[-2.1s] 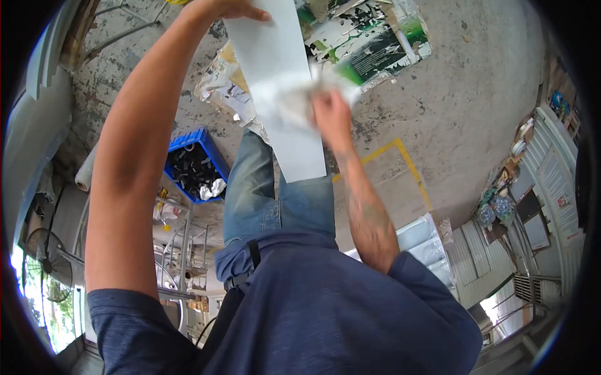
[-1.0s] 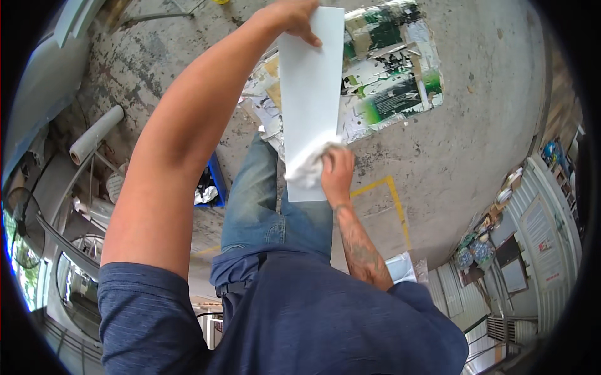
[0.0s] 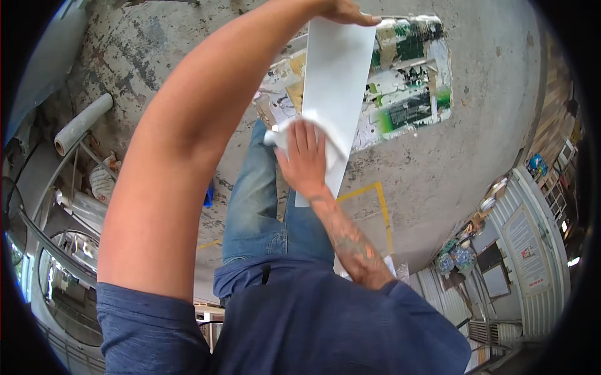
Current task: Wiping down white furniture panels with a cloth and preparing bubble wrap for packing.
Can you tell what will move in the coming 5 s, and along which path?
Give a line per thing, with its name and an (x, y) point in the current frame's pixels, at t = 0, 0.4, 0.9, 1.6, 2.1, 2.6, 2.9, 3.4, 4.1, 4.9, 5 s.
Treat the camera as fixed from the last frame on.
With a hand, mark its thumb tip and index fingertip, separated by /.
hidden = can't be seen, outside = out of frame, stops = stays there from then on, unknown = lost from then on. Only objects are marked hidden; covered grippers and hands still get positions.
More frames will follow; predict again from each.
white wiping cloth: (305, 139) (292, 130) (308, 129) (326, 141) (301, 129) (307, 45) (309, 128) (310, 155) (288, 148) (303, 128) (299, 64)
white panel with blue label: (333, 98) (329, 93) (331, 86) (338, 113) (328, 114) (335, 117) (339, 117) (333, 118) stops
left hand: (380, 24)/(347, 7) outside (304, 119)/(292, 123) (317, 80)/(315, 62) (301, 133)/(300, 115) (300, 41)/(310, 47) (310, 127)/(313, 116) (310, 153)/(308, 134) (311, 169)/(307, 154) (304, 127)/(304, 113) (298, 64)/(302, 67)
right hand: (278, 146)/(292, 117) (281, 139)/(288, 109) (351, 65)/(361, 68) (361, 109)/(347, 104) (351, 110)/(338, 103) (355, 109)/(343, 106) (361, 110)/(348, 105) (358, 109)/(345, 104) (351, 111)/(341, 106) (353, 108)/(342, 101) (351, 106)/(341, 101)

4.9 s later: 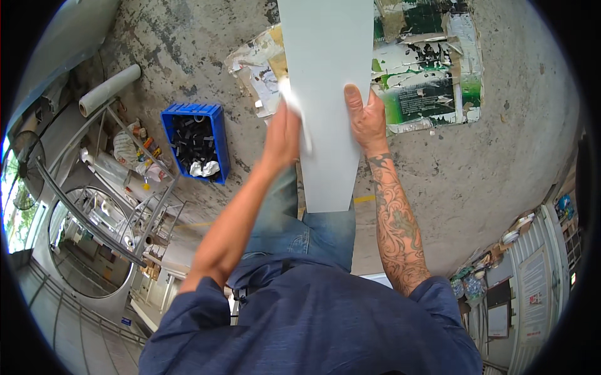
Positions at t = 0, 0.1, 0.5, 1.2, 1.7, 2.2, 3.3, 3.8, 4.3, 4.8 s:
white wiping cloth: (295, 108) (291, 37) (290, 140) (273, 98) (286, 250) (316, 248) (201, 227) (295, 328) (167, 286) (384, 156)
white panel with blue label: (328, 98) (332, 97) (327, 102) (343, 133) (372, 72) (378, 123) (340, 213) (349, 183) (282, 218) (470, 113)
left hand: (294, 106)/(299, 92) (288, 37)/(296, 41) (304, 171)/(308, 161) (273, 104)/(299, 106) (279, 271)/(308, 238) (318, 265)/(342, 235) (219, 246)/(254, 213) (300, 336)/(303, 321) (180, 306)/(190, 259) (359, 136)/(377, 120)
right hand: (349, 87)/(345, 83) (347, 85)/(344, 82) (344, 86)/(342, 85) (361, 53)/(345, 65) outside (465, 31)/(419, 32) (311, 303)/(312, 239) (330, 225)/(327, 165) (320, 359)/(295, 330) (493, 226)/(485, 177)

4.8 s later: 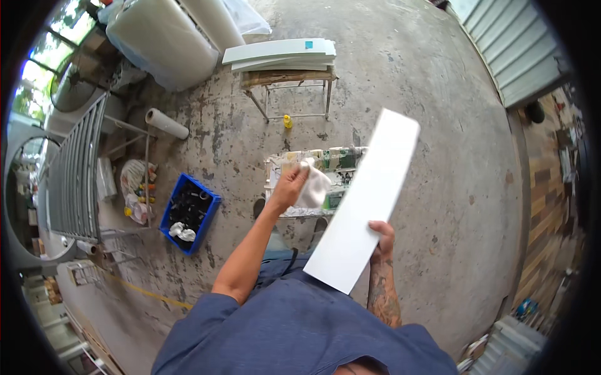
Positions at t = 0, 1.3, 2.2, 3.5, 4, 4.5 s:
white wiping cloth: (314, 184) (184, 201) hidden hidden hidden hidden
white panel with blue label: (366, 202) (268, 108) (265, 50) (309, 178) stops
white panel with blue label: (280, 50) (280, 50) (280, 50) (280, 50) (282, 56) (281, 66)
left hand: (307, 170)/(313, 173) (185, 209)/(181, 210) (202, 76)/(210, 72) (259, 122)/(265, 124) (221, 63)/(221, 68) (239, 72)/(235, 74)
right hand: (371, 225)/(363, 209) (261, 115)/(268, 118) (216, 65)/(241, 57) (290, 211)/(295, 204) (332, 56)/(343, 59) (338, 54)/(348, 63)

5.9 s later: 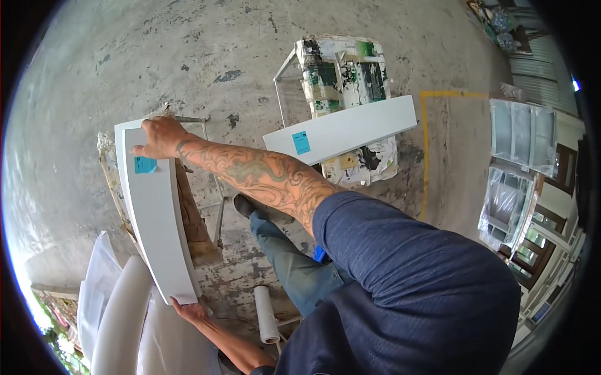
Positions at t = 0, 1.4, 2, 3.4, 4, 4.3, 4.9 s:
white panel with blue label: (155, 211) (340, 143) (336, 143) (345, 127) (345, 127) (345, 127) hidden
white panel with blue label: hidden (164, 211) (164, 211) (167, 214) (257, 227) (366, 163) (349, 132)
left hand: (170, 298)/(173, 288) (275, 157)/(254, 156) (264, 173)/(252, 176) (186, 276)/(189, 275) (213, 291)/(206, 289) (294, 190)/(278, 186) (280, 183)/(246, 191)
right hand: (134, 154)/(148, 131) (413, 120)/(410, 116) (407, 114)/(411, 104) (155, 136)/(157, 111) (329, 145)/(335, 132) (428, 135)/(429, 135) (421, 117)/(426, 109)

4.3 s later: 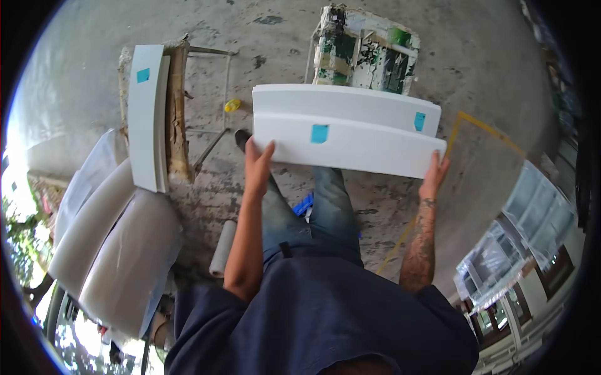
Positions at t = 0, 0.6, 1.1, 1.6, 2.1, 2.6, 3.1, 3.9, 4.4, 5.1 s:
white panel with blue label: (349, 146) (345, 110) (345, 110) (345, 110) (345, 110) (345, 110) hidden hidden hidden hidden
white panel with blue label: (144, 117) (144, 117) (144, 117) (149, 134) (133, 157) (346, 133) (350, 120) (320, 119) (330, 117) (332, 116)
left hand: (270, 144)/(260, 134) (259, 132)/(227, 129) (182, 195)/(180, 203) (157, 177)/(159, 179) (137, 212)/(138, 207) (273, 146)/(257, 130) (268, 156)/(245, 152) (295, 122)/(290, 123) (229, 129)/(235, 115) (278, 108)/(242, 92)
right hand: (434, 151)/(436, 151) (436, 130)/(445, 126) (308, 84)/(304, 73) (156, 47)/(168, 29) (171, 56)/(191, 30) (444, 142)/(442, 142) (433, 125)/(443, 117) (277, 89)/(277, 78) (460, 110)/(455, 97) (456, 109)/(438, 105)

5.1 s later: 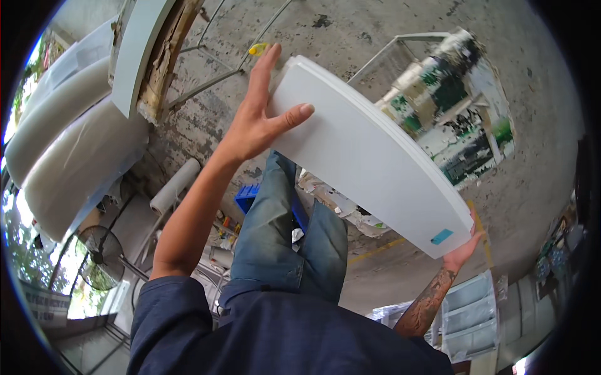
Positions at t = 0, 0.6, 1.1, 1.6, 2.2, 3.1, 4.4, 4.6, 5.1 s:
white panel with blue label: (371, 159) (369, 163) (371, 161) (334, 141) (386, 164) (378, 178) (425, 214) (427, 212) (442, 229)
left hand: (313, 111)/(278, 52) (283, 122)/(290, 99) (305, 75)/(299, 71) (298, 77)/(297, 78) (247, 46)/(263, 40) (220, 62)/(232, 62) (477, 207)/(455, 177) (480, 206)/(455, 179) (520, 195)/(506, 163)
right hand: (482, 228)/(470, 207) (478, 243)/(469, 229) (479, 244)/(470, 230) unknown

